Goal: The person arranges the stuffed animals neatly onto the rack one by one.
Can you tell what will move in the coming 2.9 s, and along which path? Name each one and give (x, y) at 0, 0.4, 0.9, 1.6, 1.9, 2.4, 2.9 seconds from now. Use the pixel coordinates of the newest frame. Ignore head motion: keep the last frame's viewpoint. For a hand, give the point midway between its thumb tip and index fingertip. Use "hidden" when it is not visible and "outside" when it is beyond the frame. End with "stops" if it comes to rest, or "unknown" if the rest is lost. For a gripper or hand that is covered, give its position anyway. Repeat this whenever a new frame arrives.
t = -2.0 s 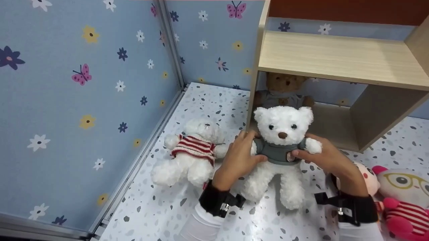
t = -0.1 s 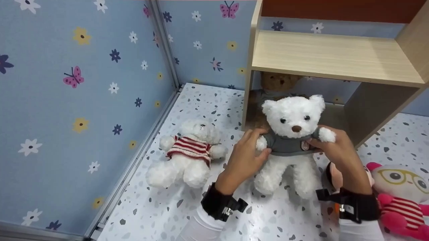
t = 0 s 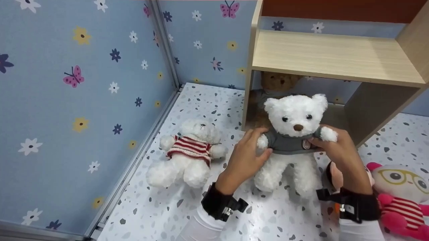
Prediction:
white teddy bear in grey-green sweater: (292, 142) (302, 135) (313, 130) (322, 126) (325, 125) (331, 122) (341, 119)
left hand: (265, 137) (266, 135) (269, 141) (270, 146) stops
right hand: (305, 132) (314, 127) (325, 123) (338, 120) (340, 119) (348, 118) (359, 119)

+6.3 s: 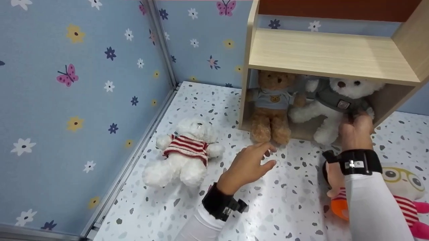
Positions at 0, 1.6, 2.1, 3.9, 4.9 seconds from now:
left hand: (271, 154) (272, 154) (273, 155) (279, 161) (305, 190)

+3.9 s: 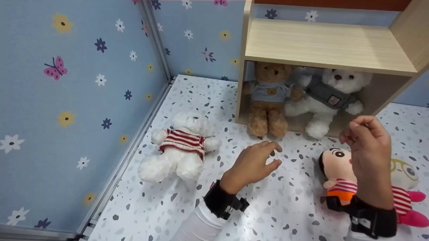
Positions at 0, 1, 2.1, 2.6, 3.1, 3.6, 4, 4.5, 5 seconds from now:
Shin-chan boy doll with orange shorts: (340, 177) (340, 177) (344, 178) (341, 177) (331, 174) (326, 169) (323, 159) (317, 143) (312, 132)
left hand: (276, 153) (302, 182) (323, 181) (329, 178) (321, 172) (314, 165) (305, 151) (293, 134) (285, 122)
right hand: (347, 119) (378, 132) (342, 146) (335, 147) (327, 146) (323, 142) (322, 135) (312, 131) (304, 124)

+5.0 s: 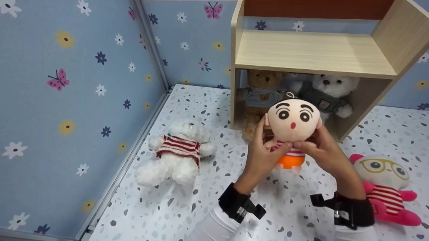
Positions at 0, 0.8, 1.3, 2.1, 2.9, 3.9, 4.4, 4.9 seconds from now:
Shin-chan boy doll with orange shorts: (292, 131) (292, 123) (288, 75) (276, 10) (272, 13) (267, 10) stops
left hand: (274, 125) (274, 114) (268, 71) outside (256, 7) (254, 12) (259, 18) (264, 37)
right hand: (293, 127) (289, 126) (283, 133) (268, 147) (256, 159) (258, 164) (263, 162) (266, 161)

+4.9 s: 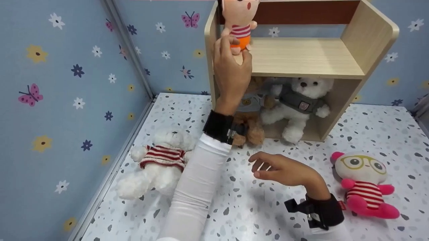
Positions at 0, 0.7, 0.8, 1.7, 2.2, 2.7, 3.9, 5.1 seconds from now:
left hand: (237, 45) (269, 110) (270, 114) (293, 138) (302, 148) (306, 155) (332, 160) (333, 166)
right hand: (247, 165) (267, 155) (271, 153) (348, 144) (374, 151) (376, 154) (366, 166) (363, 167)

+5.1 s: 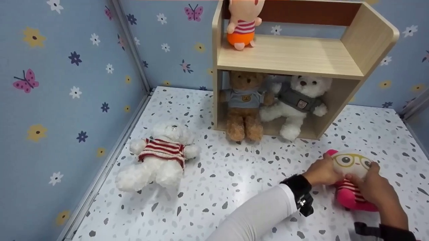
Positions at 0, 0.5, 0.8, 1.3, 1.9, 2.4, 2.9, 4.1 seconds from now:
pink and white panda plush with yellow glasses: (352, 177) (347, 176) (340, 170) (324, 165) (307, 170) (306, 167) (312, 159) (330, 66)
left hand: (328, 163) (326, 163) (321, 157) (306, 152) (285, 155) (270, 161) (267, 162) (261, 164)
right hand: (356, 164) (352, 162) (346, 158) (330, 154) (311, 158) (311, 156) (317, 151) (337, 58)

